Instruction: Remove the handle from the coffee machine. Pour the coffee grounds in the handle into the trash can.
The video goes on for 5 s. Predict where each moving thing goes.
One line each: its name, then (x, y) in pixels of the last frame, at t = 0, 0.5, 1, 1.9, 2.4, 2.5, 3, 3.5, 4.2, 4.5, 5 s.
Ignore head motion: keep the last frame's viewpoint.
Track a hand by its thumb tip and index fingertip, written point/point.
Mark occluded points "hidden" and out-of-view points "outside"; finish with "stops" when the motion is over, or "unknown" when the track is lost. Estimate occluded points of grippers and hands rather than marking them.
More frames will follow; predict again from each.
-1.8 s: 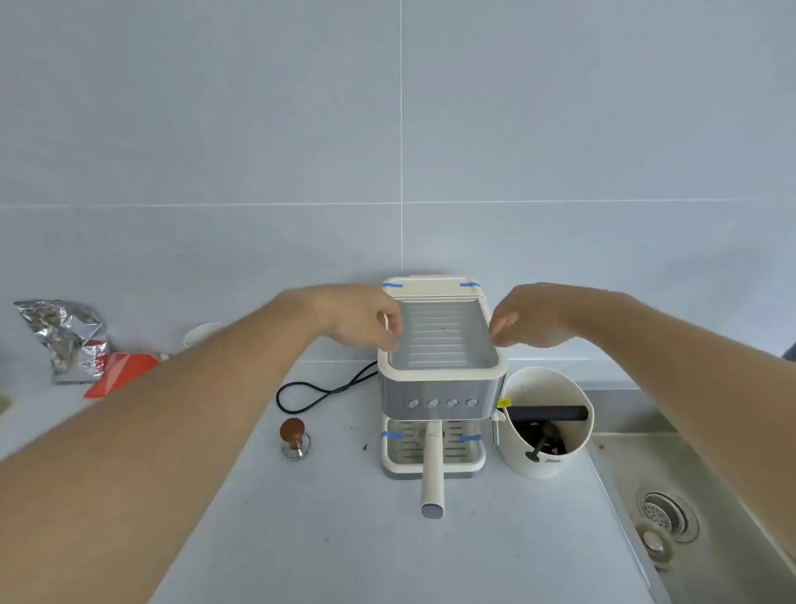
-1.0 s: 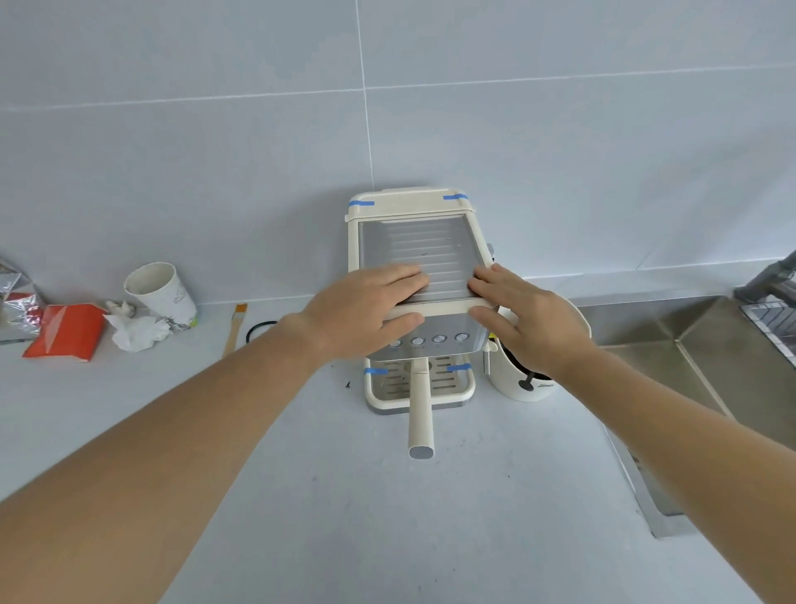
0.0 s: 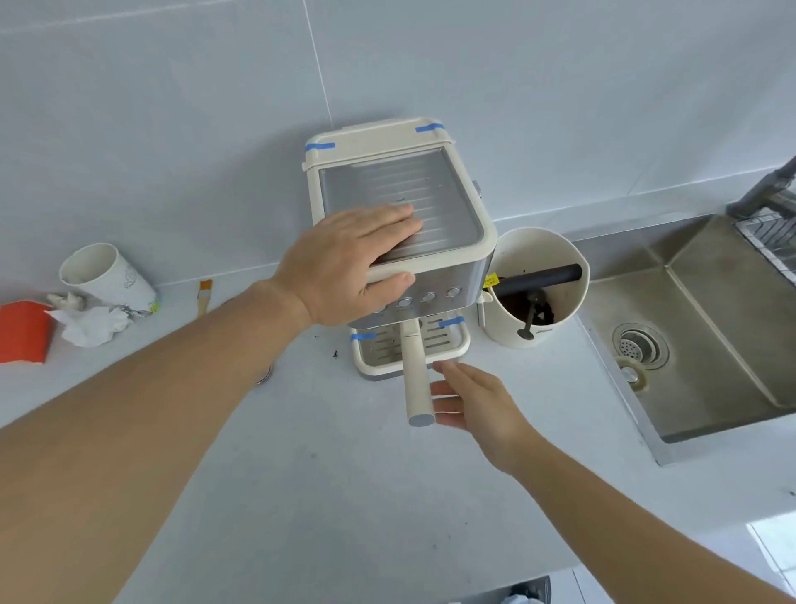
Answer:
cream-handled portafilter: (413, 349) (410, 348) (363, 344) (370, 384) (440, 444) (460, 449) (595, 407) (644, 310) (598, 281) (578, 278) (579, 275)
left hand: (407, 269)/(413, 218) (410, 272)/(416, 219) (409, 269)/(417, 218) (408, 268)/(415, 217) (408, 270)/(416, 220) (408, 270)/(416, 220) (439, 238)/(427, 221) (476, 225)/(454, 201) (473, 222)/(452, 196) stops
right hand: (442, 367)/(427, 373) (393, 393)/(403, 381) (328, 365)/(336, 357) (325, 411)/(340, 409) (409, 497)/(424, 491) (430, 503)/(444, 498) (559, 447)/(558, 448) (607, 366)/(593, 345) (586, 315)/(584, 319) (573, 320)/(572, 303) (576, 318)/(575, 298)

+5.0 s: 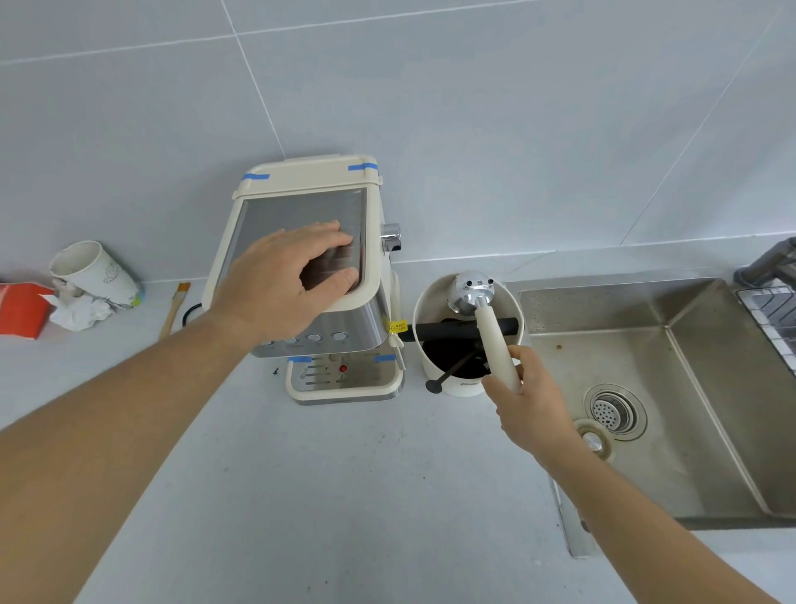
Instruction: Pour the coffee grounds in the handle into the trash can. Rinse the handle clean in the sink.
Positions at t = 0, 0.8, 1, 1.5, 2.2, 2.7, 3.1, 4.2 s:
cream-handled portafilter: (490, 334) (487, 337) (487, 335) (500, 338) (520, 372) (656, 354) outside outside
left hand: (350, 270)/(350, 237) (349, 270)/(350, 237) (349, 268)/(349, 237) (348, 271)/(350, 242) (345, 272)/(347, 247) (456, 275)/(455, 263) outside/(795, 345) outside
right hand: (490, 378)/(497, 356) (486, 376)/(496, 362) (487, 374)/(497, 361) (486, 374)/(491, 371) (513, 400)/(503, 390) (670, 395)/(630, 391) outside outside

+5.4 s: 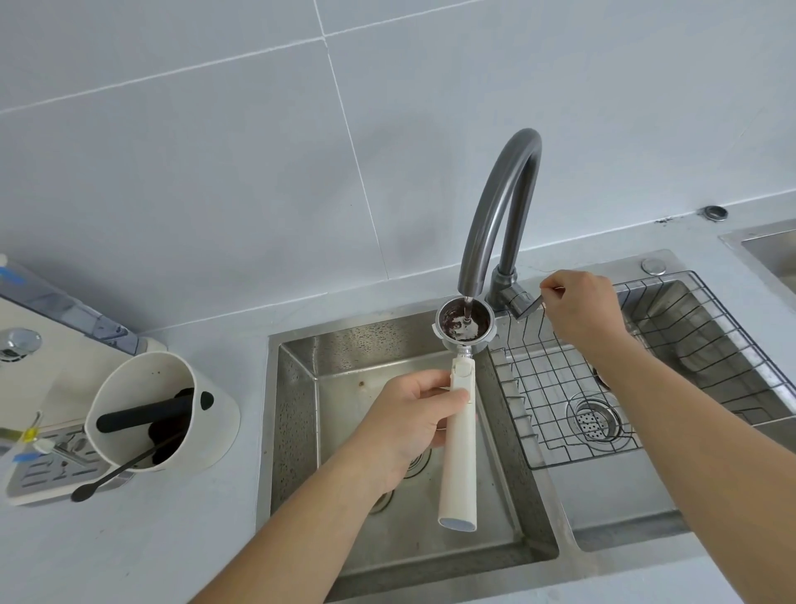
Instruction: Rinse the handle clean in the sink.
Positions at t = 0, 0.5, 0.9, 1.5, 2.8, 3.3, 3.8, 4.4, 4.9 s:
cream-handled portafilter: (461, 405) (436, 410) (446, 405) (451, 402) (436, 403) (454, 423) (440, 420) (424, 405) (448, 392)
left hand: (465, 399)/(477, 385) (442, 407)/(450, 394) (451, 408)/(458, 390) (458, 392)/(466, 397) (441, 402)/(454, 389) (455, 417)/(460, 422) (440, 417)/(446, 425) (430, 403)/(441, 389) (452, 391)/(460, 377)

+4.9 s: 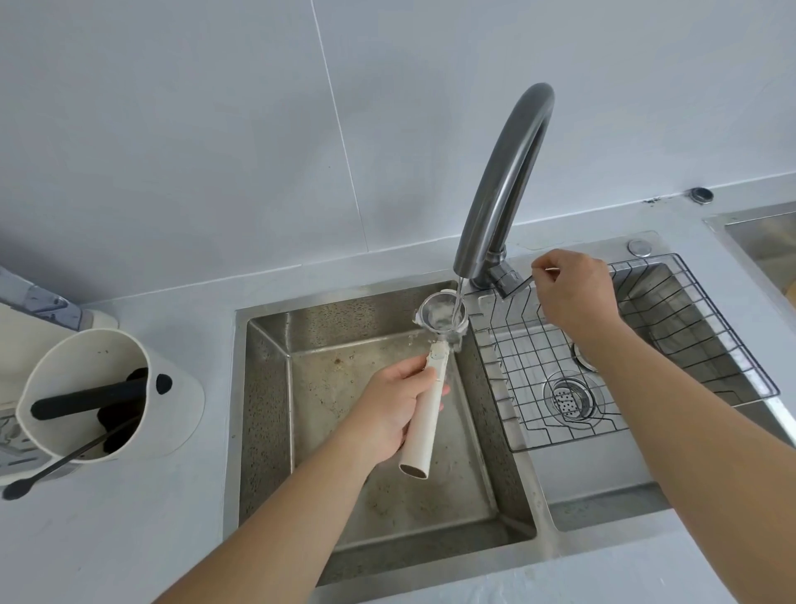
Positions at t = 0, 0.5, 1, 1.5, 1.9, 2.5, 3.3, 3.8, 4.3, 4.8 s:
cream-handled portafilter: (433, 376) (447, 363) (437, 395) (399, 399) (386, 377) (410, 382) (436, 388) (418, 399) (398, 391) (356, 351)
left hand: (437, 376)/(446, 361) (452, 353)/(456, 356) (442, 383)/(447, 398) (406, 395)/(413, 378) (395, 384)/(404, 357) (415, 379)/(420, 358) (439, 380)/(451, 375) (422, 393)/(433, 385) (407, 389)/(419, 370) (368, 362)/(378, 324)
right hand: (545, 268)/(533, 272) (544, 268)/(533, 271) (543, 267)/(534, 269) (543, 267)/(533, 269) (544, 267)/(534, 270) (543, 268)/(534, 270) (543, 267)/(533, 270) (544, 266)/(534, 270) (528, 260)/(536, 253) (528, 262)/(537, 255)

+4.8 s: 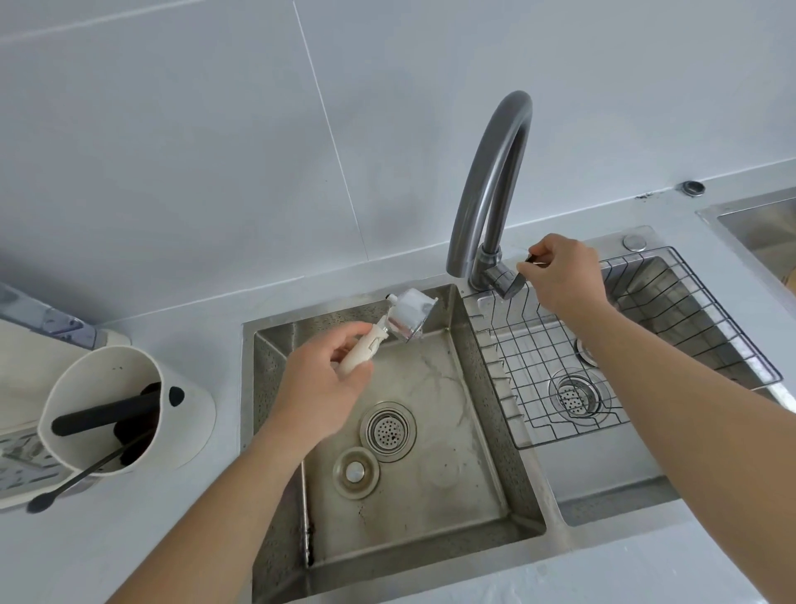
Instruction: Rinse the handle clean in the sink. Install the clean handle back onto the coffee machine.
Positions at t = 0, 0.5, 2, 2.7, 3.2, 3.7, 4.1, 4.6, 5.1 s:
cream-handled portafilter: (358, 355) (351, 363) (369, 418) (335, 448) (145, 535) outside outside outside outside
left hand: (370, 366)/(378, 327) (359, 370)/(371, 336) (378, 411)/(380, 387) (340, 439)/(339, 412) (147, 526)/(159, 488) outside outside outside outside
right hand: (522, 261)/(530, 254) (524, 261)/(530, 254) (480, 384)/(476, 370) (337, 525)/(335, 496) outside/(143, 584) outside outside outside outside

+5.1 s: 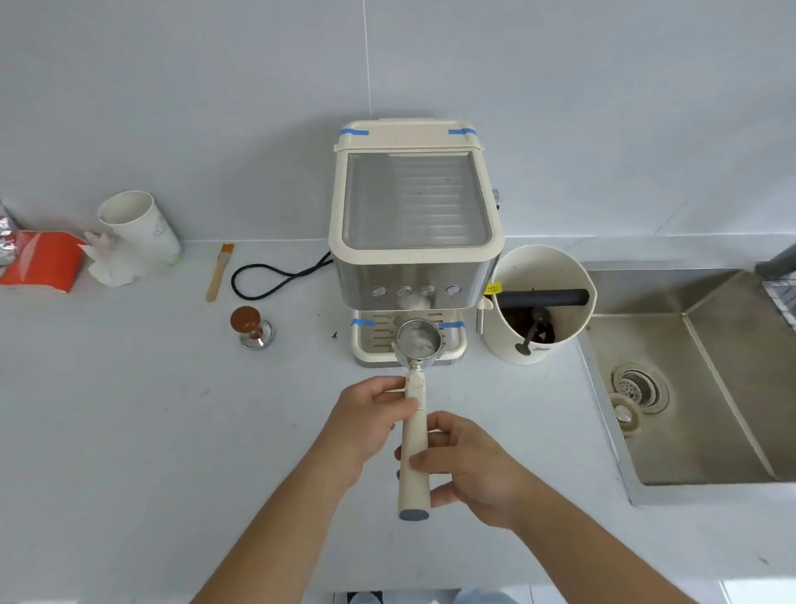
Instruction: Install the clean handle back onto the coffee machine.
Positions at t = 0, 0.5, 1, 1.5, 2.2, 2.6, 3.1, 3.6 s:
cream-handled portafilter: (415, 410) (385, 405) (392, 388) (389, 353) (355, 321) (346, 318) (390, 335) (407, 338)
left hand: (414, 403)/(416, 384) (353, 257)/(364, 254) (441, 228)/(445, 190) (443, 226)/(445, 187) (444, 227)/(447, 189) (444, 225)/(448, 189) (439, 227)/(446, 189) (439, 231)/(445, 190)
right hand: (411, 468)/(404, 442) (368, 453)/(365, 427) (371, 428)/(374, 400) (362, 391)/(369, 358) (322, 329)/(343, 313) (317, 322)/(340, 304) (353, 363)/(369, 335) (380, 386)/(387, 340)

